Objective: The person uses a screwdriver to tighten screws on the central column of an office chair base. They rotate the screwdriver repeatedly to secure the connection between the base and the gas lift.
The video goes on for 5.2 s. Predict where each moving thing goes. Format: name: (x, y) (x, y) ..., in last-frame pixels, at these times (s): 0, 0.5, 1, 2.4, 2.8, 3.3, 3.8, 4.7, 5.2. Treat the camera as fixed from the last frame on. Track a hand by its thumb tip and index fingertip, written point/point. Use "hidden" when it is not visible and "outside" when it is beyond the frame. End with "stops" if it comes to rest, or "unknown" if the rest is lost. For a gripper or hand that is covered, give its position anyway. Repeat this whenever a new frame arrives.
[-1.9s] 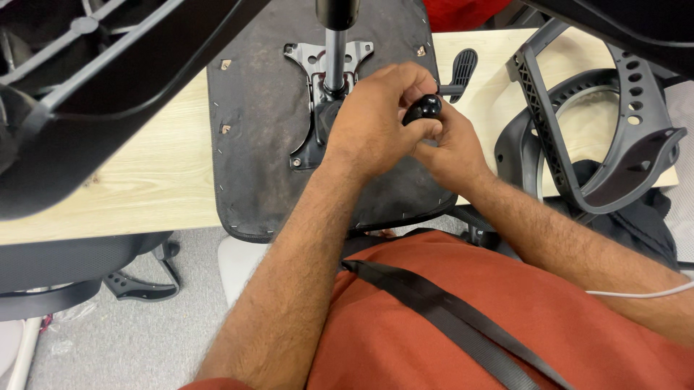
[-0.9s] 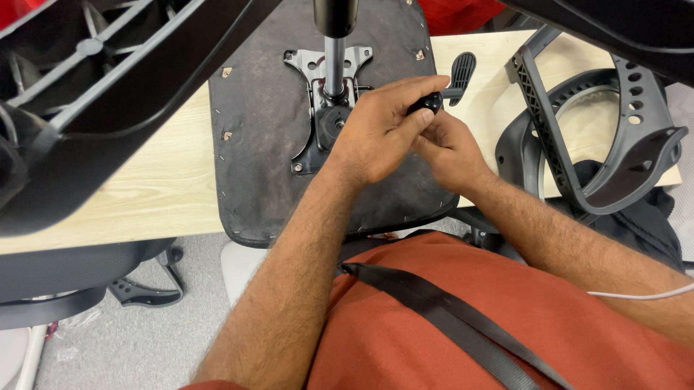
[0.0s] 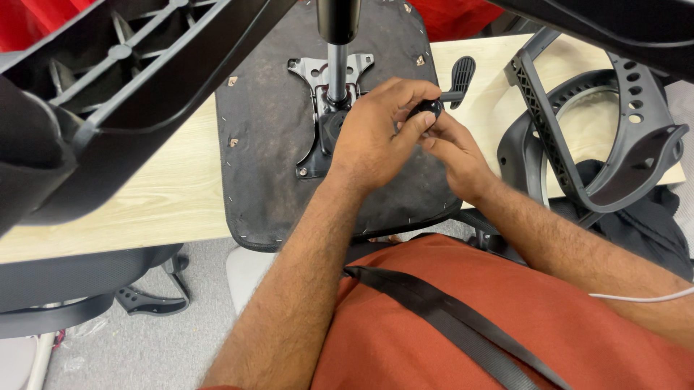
black-handled screwdriver: (425, 110) (425, 106) (419, 107) (408, 111) (413, 111) (418, 106) (423, 114) (411, 111) (421, 108)
left hand: (427, 114)/(435, 89) (423, 117)/(439, 79) (424, 115)/(430, 84) (422, 119)/(414, 92) (435, 114)/(417, 85) (429, 117)/(425, 91) (434, 125)/(433, 91) (434, 124)/(404, 105) (417, 119)/(434, 85)
right hand: (427, 142)/(405, 118) (420, 132)/(410, 118) (426, 142)/(406, 112) (404, 143)/(402, 105) (407, 136)/(407, 109) (433, 140)/(410, 106) (410, 140)/(404, 120) (410, 146)/(407, 116) (411, 141)/(405, 122)

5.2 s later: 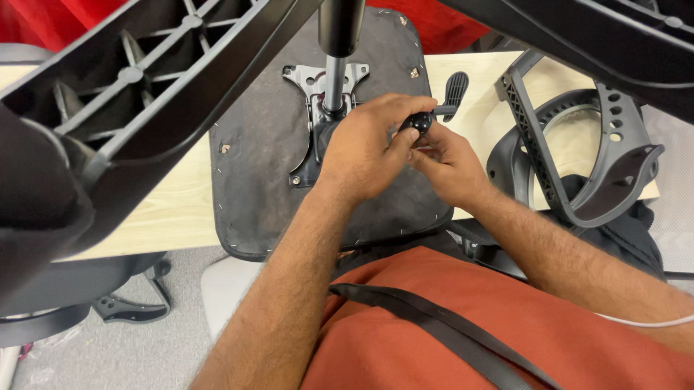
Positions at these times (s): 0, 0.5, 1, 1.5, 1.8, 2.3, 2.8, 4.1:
black-handled screwdriver: (418, 122) (418, 128) (428, 131) (419, 131) (421, 135) (415, 133) stops
left hand: (413, 134)/(432, 102) (423, 141)/(424, 110) (424, 139)/(439, 109) (423, 139)/(420, 111) (431, 145)/(442, 109) (432, 146)/(426, 108) (424, 144)/(422, 113) (428, 145)/(436, 111)
right hand: (406, 154)/(401, 135) (402, 155)/(398, 135) (403, 158)/(396, 141) (404, 156)/(400, 142) (405, 160)/(399, 146) (405, 158)/(402, 147) (396, 161)/(395, 136) (398, 160)/(390, 145)

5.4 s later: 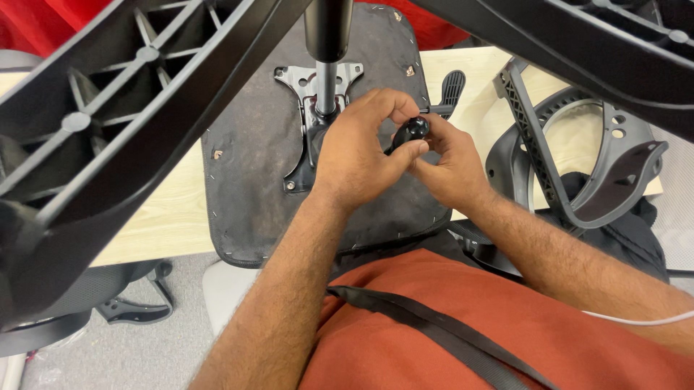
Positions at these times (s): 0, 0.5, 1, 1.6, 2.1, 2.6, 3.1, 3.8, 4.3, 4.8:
black-handled screwdriver: (410, 132) (405, 132) (410, 136) (407, 137) (412, 136) (406, 139) (406, 137) (407, 138) (419, 141) (427, 146)
left hand: (420, 147)/(412, 113) (413, 146)/(418, 112) (423, 150)/(417, 108) (423, 154)/(408, 124) (419, 151)/(431, 111) (425, 160)/(408, 118) (413, 153)/(416, 119) (415, 152)/(418, 120) (401, 167)/(404, 113) (378, 185)/(383, 174)
right hand: (400, 154)/(402, 134) (397, 166)/(394, 130) (399, 162)/(391, 148) (396, 167)/(396, 149) (398, 162)/(388, 144) (398, 163)/(394, 152) (392, 165)/(389, 141) (393, 164)/(386, 141) (405, 163)/(400, 144) (412, 164)/(410, 145)

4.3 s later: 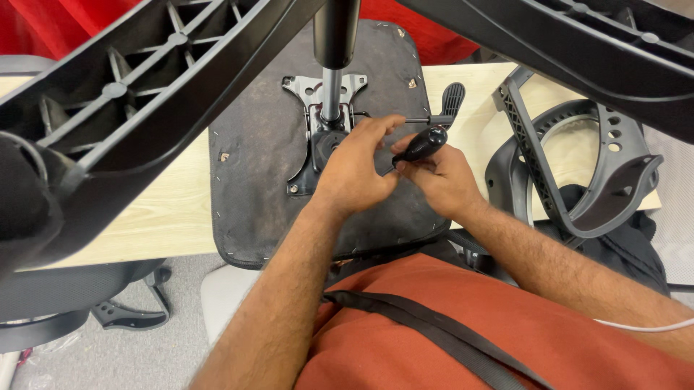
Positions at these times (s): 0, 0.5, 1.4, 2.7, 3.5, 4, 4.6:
left hand: (399, 172)/(402, 120) (377, 191)/(382, 180) (372, 183)/(374, 179) (382, 198)/(377, 173) (424, 164)/(441, 123) (425, 162)/(418, 133) (414, 155)/(424, 127)

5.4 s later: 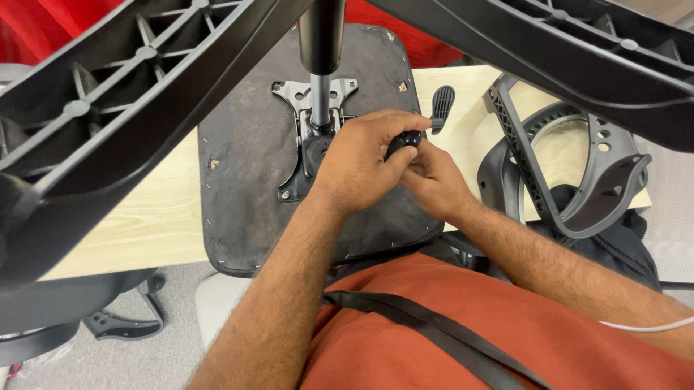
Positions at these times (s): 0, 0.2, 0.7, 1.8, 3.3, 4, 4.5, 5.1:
left hand: (413, 153)/(428, 124) (415, 157)/(416, 127) (409, 144)/(425, 118) (405, 144)/(417, 119) (411, 150)/(425, 114) (412, 156)/(403, 127) (414, 154)/(424, 127) (423, 165)/(418, 120)

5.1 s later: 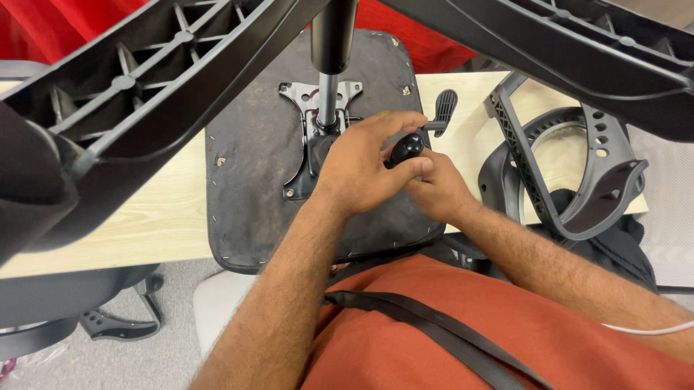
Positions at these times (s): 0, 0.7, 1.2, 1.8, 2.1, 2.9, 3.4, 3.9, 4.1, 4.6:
black-handled screwdriver: (404, 149) (403, 151) (402, 136) (405, 132) (408, 139) (434, 135) (430, 149) (430, 148) (430, 150) (420, 149)
left hand: (426, 165)/(421, 121) (422, 166)/(404, 132) (404, 143)/(417, 116) (415, 145)/(410, 112) (406, 143)/(424, 115) (377, 180)/(377, 154) (364, 181)/(366, 179) (367, 180)/(366, 180) (371, 185)/(370, 180) (367, 189)/(365, 170)
right hand: (402, 176)/(391, 161) (402, 172)/(399, 160) (405, 172)/(399, 148) (393, 156)/(395, 144) (393, 165)/(399, 152) (427, 146)/(428, 126) (423, 162)/(423, 143) (422, 162)/(423, 146) (421, 162)/(424, 143) (410, 159)/(430, 130)

